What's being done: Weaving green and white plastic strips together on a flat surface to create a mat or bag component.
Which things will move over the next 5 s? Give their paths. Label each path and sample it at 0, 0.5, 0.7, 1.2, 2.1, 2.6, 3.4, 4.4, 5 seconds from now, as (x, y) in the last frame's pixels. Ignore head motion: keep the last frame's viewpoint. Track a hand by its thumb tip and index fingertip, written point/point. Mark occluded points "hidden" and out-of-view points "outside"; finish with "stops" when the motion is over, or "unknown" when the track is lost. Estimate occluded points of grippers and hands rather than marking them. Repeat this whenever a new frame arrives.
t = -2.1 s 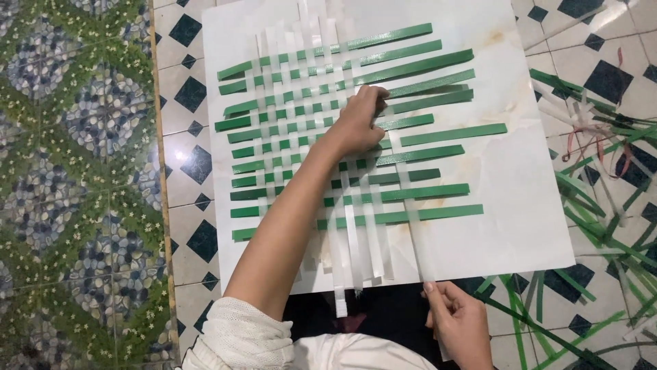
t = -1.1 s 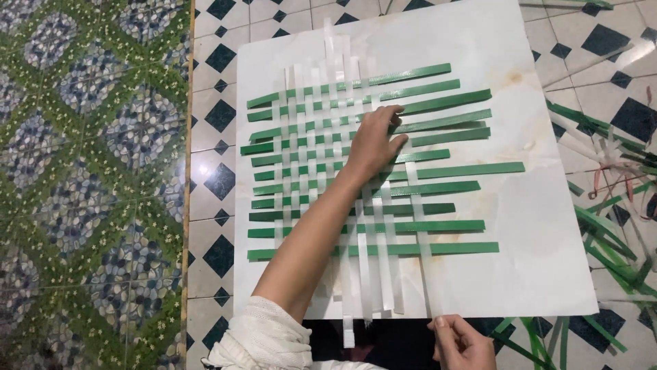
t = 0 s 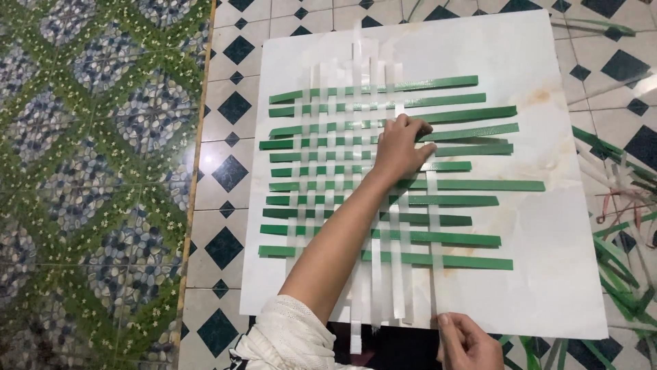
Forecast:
translucent white plastic strip: (436, 252) (437, 253) (437, 252) (438, 244) (437, 223) (435, 223) (426, 233) (426, 253) (426, 253)
green plastic strip: (374, 88) (374, 88) (374, 88) (374, 88) (374, 88) (374, 88) (364, 101) (367, 110) (366, 111)
left hand: (430, 149)/(427, 131) (426, 156)/(433, 125) (423, 157)/(430, 129) (415, 148)/(429, 118) (437, 138)/(420, 127) (443, 145)/(420, 117) (405, 121)/(418, 95) (391, 131)/(414, 107) (398, 130)/(415, 108)
right hand: (443, 323)/(437, 330) (449, 328)/(454, 323) (448, 329)/(455, 323) (451, 315)/(458, 313) (448, 293)/(453, 290) (448, 289)/(446, 288) (441, 314)/(437, 312) (413, 170)/(420, 142) (404, 167)/(419, 142)

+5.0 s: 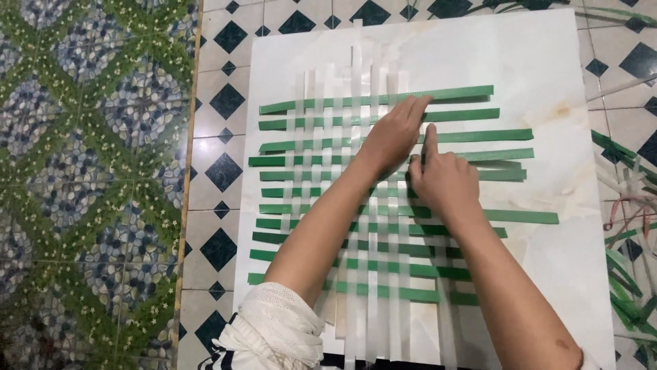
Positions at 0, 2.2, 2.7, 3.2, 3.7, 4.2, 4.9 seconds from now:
translucent white plastic strip: (440, 252) hidden hidden (452, 204) (449, 210) (449, 199) (446, 182)
green plastic strip: (377, 100) (383, 94) (383, 94) (375, 85) stops
left hand: (411, 120)/(430, 96) (431, 110)/(426, 82) (423, 115)/(437, 80) (424, 110)/(434, 67) (403, 168)/(406, 132) (407, 248)/(398, 182) (408, 248)/(398, 180)

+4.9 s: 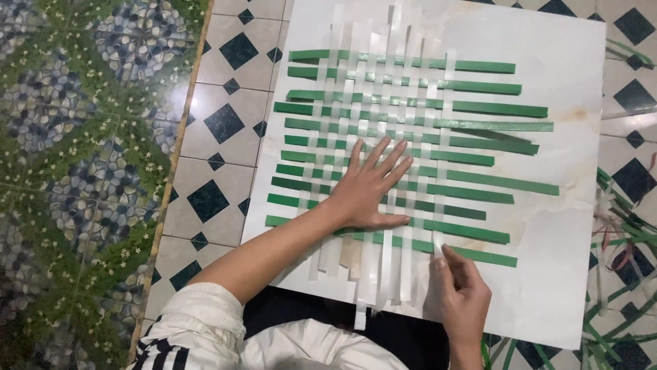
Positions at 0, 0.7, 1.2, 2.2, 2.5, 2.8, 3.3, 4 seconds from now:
translucent white plastic strip: (442, 170) (438, 172) (441, 166) (444, 154) (447, 153) (447, 153) (449, 163) (447, 162)
left hand: (405, 222)/(408, 158) (405, 221)/(410, 157) (407, 221)/(412, 157) (354, 236)/(375, 185) (355, 239)/(374, 187) (356, 235)/(373, 190) (358, 233)/(376, 188) (360, 231)/(379, 188)
right hand: (438, 267)/(443, 254) (432, 265)/(437, 250) (434, 263)/(441, 247) (439, 258)/(441, 244) (442, 254)/(443, 240) (442, 255)/(443, 239) (467, 171)/(465, 169) (461, 164)/(452, 170)

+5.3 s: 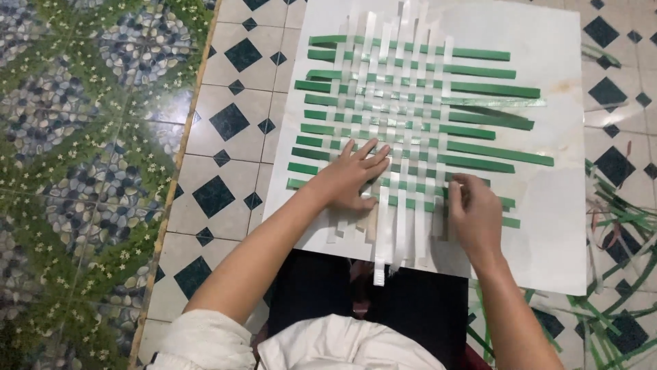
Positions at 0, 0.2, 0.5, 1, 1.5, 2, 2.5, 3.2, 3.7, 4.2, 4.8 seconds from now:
left hand: (373, 204)/(388, 161) (383, 197)/(389, 160) (392, 169)/(381, 130) (388, 159)/(370, 125) (387, 157)/(370, 127) (391, 157)/(372, 124) (395, 162)/(377, 126) (395, 160)/(384, 124) (389, 151)/(382, 120) (506, 298)/(543, 262) (494, 293)/(506, 264)
right hand: (452, 187)/(452, 187) (441, 203)/(452, 177) (451, 216)/(460, 185) (398, 165)/(410, 137) (399, 158)/(409, 135) (402, 161)/(410, 136) (413, 166)/(423, 139) (455, 302)/(448, 306) (453, 295)/(444, 304) (416, 318)/(412, 318) (436, 295)/(452, 293)

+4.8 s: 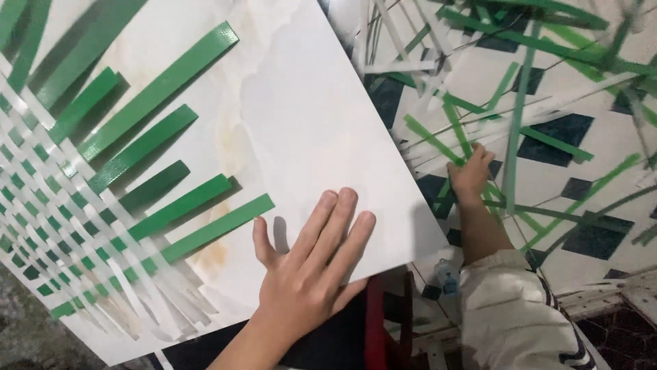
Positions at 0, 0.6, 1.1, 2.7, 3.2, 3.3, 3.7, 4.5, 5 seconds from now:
bunch of white plastic strips: (503, 123) (503, 123) (486, 134) outside outside outside hidden hidden hidden
left hand: (374, 268)/(367, 212) (377, 257)/(371, 205) (375, 268)/(368, 215) (374, 307)/(364, 263) outside outside outside outside unknown
right hand: (452, 167)/(474, 148) (503, 208)/(514, 203) (468, 135)/(486, 153) outside unknown

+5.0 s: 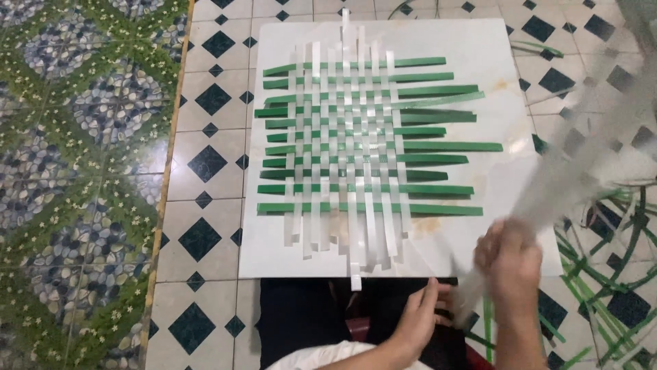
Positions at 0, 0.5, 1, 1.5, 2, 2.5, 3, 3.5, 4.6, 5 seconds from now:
bunch of white plastic strips: (534, 211) (486, 148) (492, 155) (485, 149) (480, 146) stops
right hand: (469, 305)/(457, 311) (458, 223)/(468, 216) (490, 181)/(505, 162) (498, 167)/(496, 157) (497, 173)/(504, 152) (491, 174)/(501, 174) (512, 161)/(515, 162) (551, 135)/(551, 134) (503, 163)/(506, 147) (484, 171)/(497, 174)

